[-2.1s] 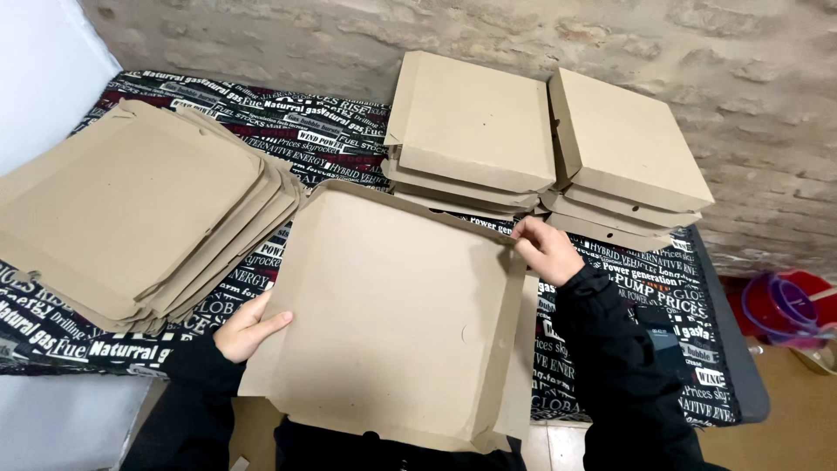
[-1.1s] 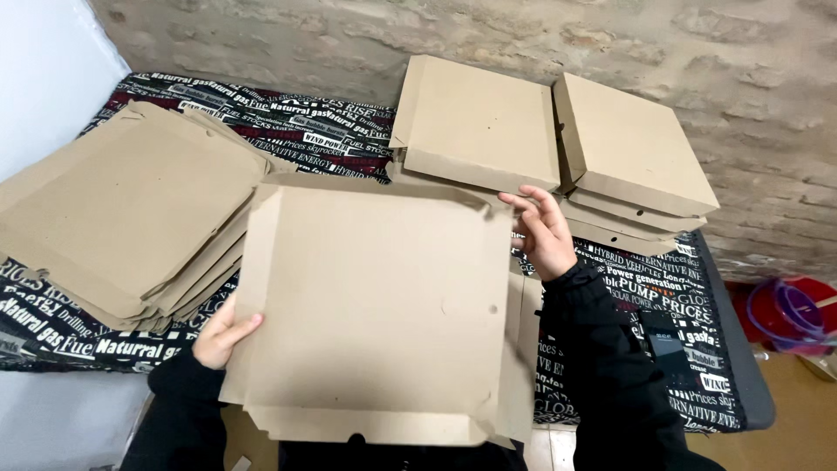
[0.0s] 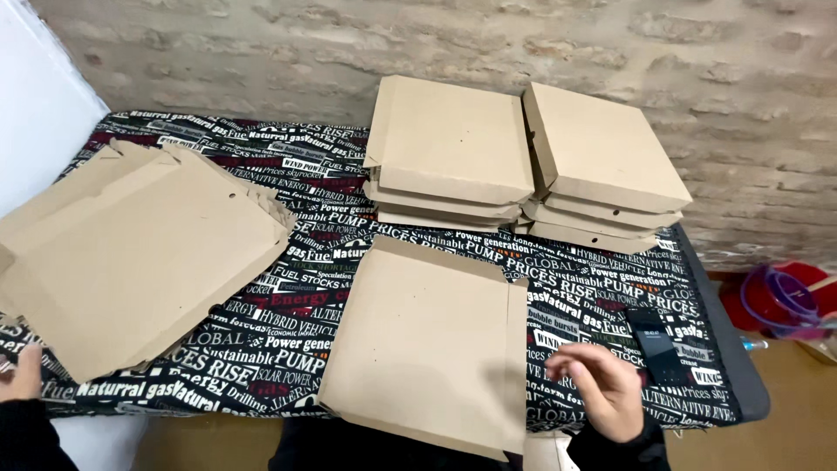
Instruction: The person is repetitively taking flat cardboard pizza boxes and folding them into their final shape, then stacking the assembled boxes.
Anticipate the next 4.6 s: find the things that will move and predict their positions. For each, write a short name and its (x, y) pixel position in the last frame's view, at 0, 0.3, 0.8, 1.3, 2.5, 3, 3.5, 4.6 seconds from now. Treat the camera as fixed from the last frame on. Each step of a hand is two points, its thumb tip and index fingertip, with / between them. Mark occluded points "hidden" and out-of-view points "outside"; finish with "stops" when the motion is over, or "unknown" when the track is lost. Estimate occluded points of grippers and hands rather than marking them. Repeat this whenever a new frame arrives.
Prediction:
brown cardboard pizza box half: (429, 347) (429, 347) (449, 345) (444, 340) (403, 324) (411, 325) (409, 324) (111, 260)
left hand: (42, 341)/(24, 350) (265, 371)/(254, 342) (352, 413)/(347, 368) (348, 400)/(354, 362) (323, 357)/(319, 333) (318, 352)/(320, 330) (306, 345)/(312, 328) (87, 323)/(8, 318)
right hand: (569, 367)/(559, 353) (526, 390)/(538, 392) (519, 374)/(540, 380) (530, 372)/(546, 383) (511, 350)/(514, 328) (511, 347)/(511, 333) (524, 344)/(515, 335) (489, 346)/(483, 329)

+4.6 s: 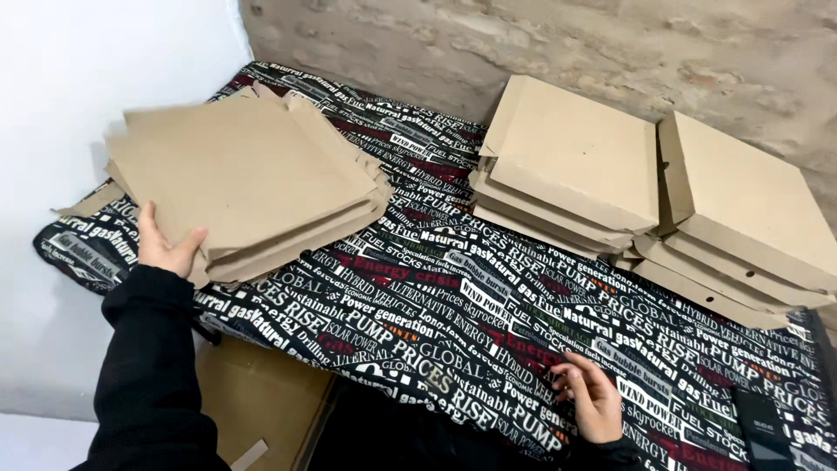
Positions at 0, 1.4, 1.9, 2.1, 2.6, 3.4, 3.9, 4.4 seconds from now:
brown cardboard pizza box half: (238, 177) (281, 181) stops
brown cardboard pizza box half: (573, 150) (573, 150) (575, 141) (578, 142) (572, 140) (515, 330) (474, 216) (405, 162)
left hand: (202, 227)/(145, 204) (375, 222)/(364, 186) (530, 190)/(553, 168) (535, 187)/(548, 168) (540, 160)/(566, 159) (468, 364)/(487, 363) (398, 315)/(384, 275) (363, 246)/(354, 215)
right hand: (570, 372)/(566, 352) (562, 371)/(555, 356) (563, 371)/(557, 355) (568, 370)/(560, 356) (568, 371)/(560, 357) (622, 352)/(600, 332) (607, 375)/(622, 348) (616, 355)/(628, 335)

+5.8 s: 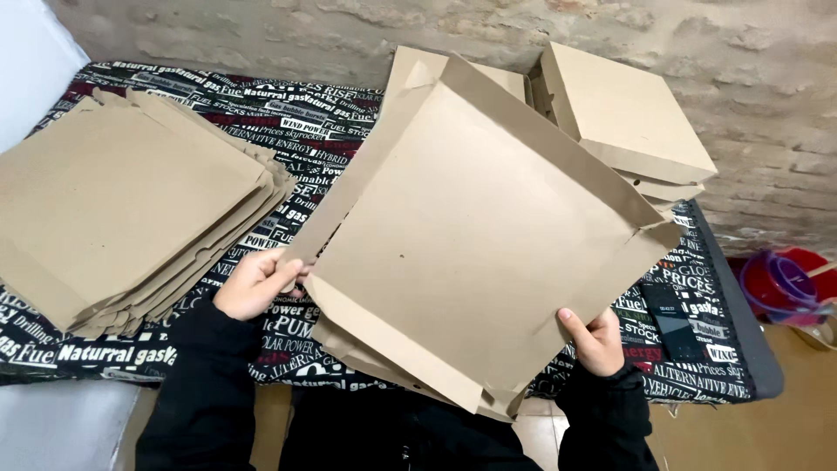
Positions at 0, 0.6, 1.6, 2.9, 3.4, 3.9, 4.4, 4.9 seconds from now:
brown cardboard pizza box half: (477, 235) (449, 234) (110, 194) (142, 194) (142, 194) (142, 194) (142, 194) hidden
brown cardboard pizza box half: (373, 360) (373, 360) (373, 360) (430, 272) (395, 269) (398, 293) (374, 269) (58, 175)
left hand: (300, 265)/(314, 268) (319, 272)/(316, 262) (83, 257)/(9, 270) (317, 332)/(323, 293) (287, 329)/(278, 286) (298, 322)/(296, 292) (254, 318)/(254, 295) (49, 264)/(19, 256)
right hand: (561, 307)/(561, 304) (582, 305)/(584, 281) (569, 310)/(566, 300) (531, 357)/(540, 345) (511, 226)/(507, 209) (500, 230)/(496, 228) (515, 220)/(510, 210) (503, 225)/(499, 217)

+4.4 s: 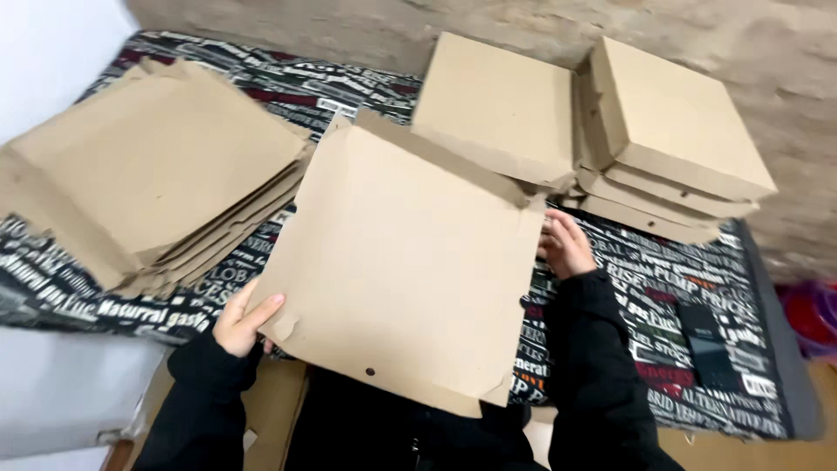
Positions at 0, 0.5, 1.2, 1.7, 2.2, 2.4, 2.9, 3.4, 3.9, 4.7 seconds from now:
brown cardboard pizza box half: (403, 259) (126, 138) (191, 158) stops
brown cardboard pizza box half: (683, 115) (683, 115) (683, 115) (686, 109) (688, 106) (696, 102) (687, 105) (689, 106) (703, 102) (508, 296)
left hand: (282, 295)/(284, 273) (97, 224)/(71, 214) (106, 252)/(58, 250) (263, 261)/(250, 254) (265, 263)/(253, 256) (266, 263)/(253, 255) (264, 264)/(251, 257) (265, 265)/(249, 258) (266, 263)/(252, 254) (412, 375)/(441, 338)
right hand: (549, 222)/(544, 212) (535, 227)/(533, 218) (593, 215)/(595, 212) (688, 151)/(661, 175) (697, 131)/(675, 153) (698, 129)/(669, 153) (684, 142)/(686, 154) (694, 133)/(713, 152) (712, 150)/(716, 160) (575, 351)/(567, 316)

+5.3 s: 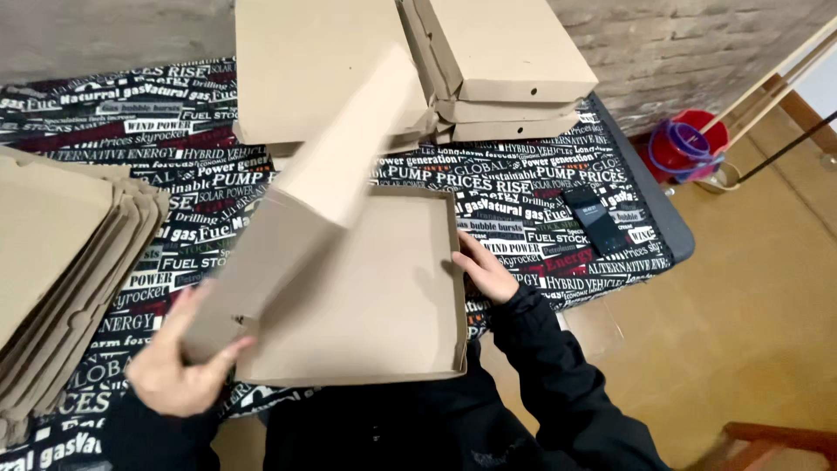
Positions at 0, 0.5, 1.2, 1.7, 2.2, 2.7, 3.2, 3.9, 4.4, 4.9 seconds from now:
brown cardboard pizza box half: (307, 209) (191, 129) (351, 115) (349, 125) (333, 131) (350, 241) (349, 267) (345, 228) outside outside
brown cardboard pizza box half: (366, 288) (269, 400) stops
left hand: (257, 343)/(213, 300) (86, 209)/(72, 204) (269, 252)/(236, 175) (262, 237)/(227, 174) (218, 227)/(207, 178) (251, 243)/(253, 215) (260, 258)/(266, 233) (225, 248)/(223, 215) outside outside
right hand: (457, 251)/(454, 227) (444, 172)/(438, 156) (441, 158)/(449, 133) (446, 159)/(451, 141) (439, 170)/(444, 143) (491, 148)/(455, 129) (454, 183)/(444, 175) (485, 147)/(477, 127) (461, 159)/(462, 149) (481, 168)/(478, 157)

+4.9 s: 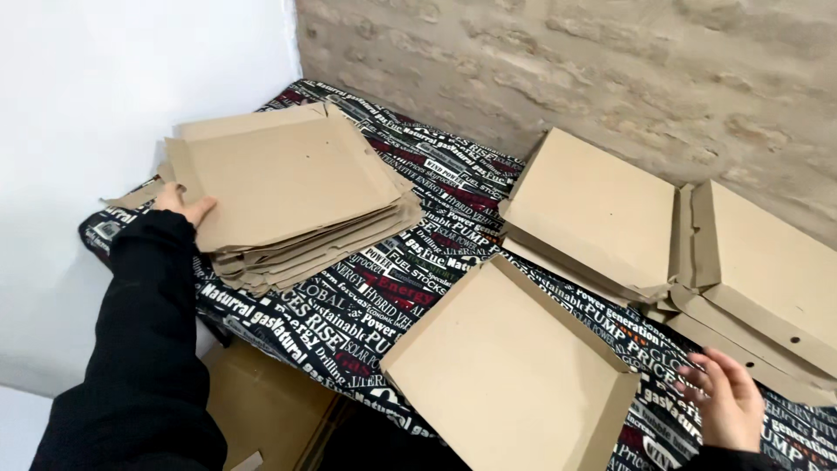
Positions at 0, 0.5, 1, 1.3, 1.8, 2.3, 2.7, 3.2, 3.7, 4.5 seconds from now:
brown cardboard pizza box half: (510, 373) (510, 373) (510, 373) (527, 356) (539, 349) (533, 362) (578, 319) (584, 235) (586, 235) (525, 196)
left hand: (215, 198)/(183, 187) (238, 239)/(217, 212) (394, 311)/(385, 287) (450, 281)/(441, 269) (472, 257)/(473, 245) (450, 251)/(450, 257) (464, 293)/(467, 286) (465, 234)/(464, 232) (468, 235)/(465, 237) (431, 209)/(430, 198)

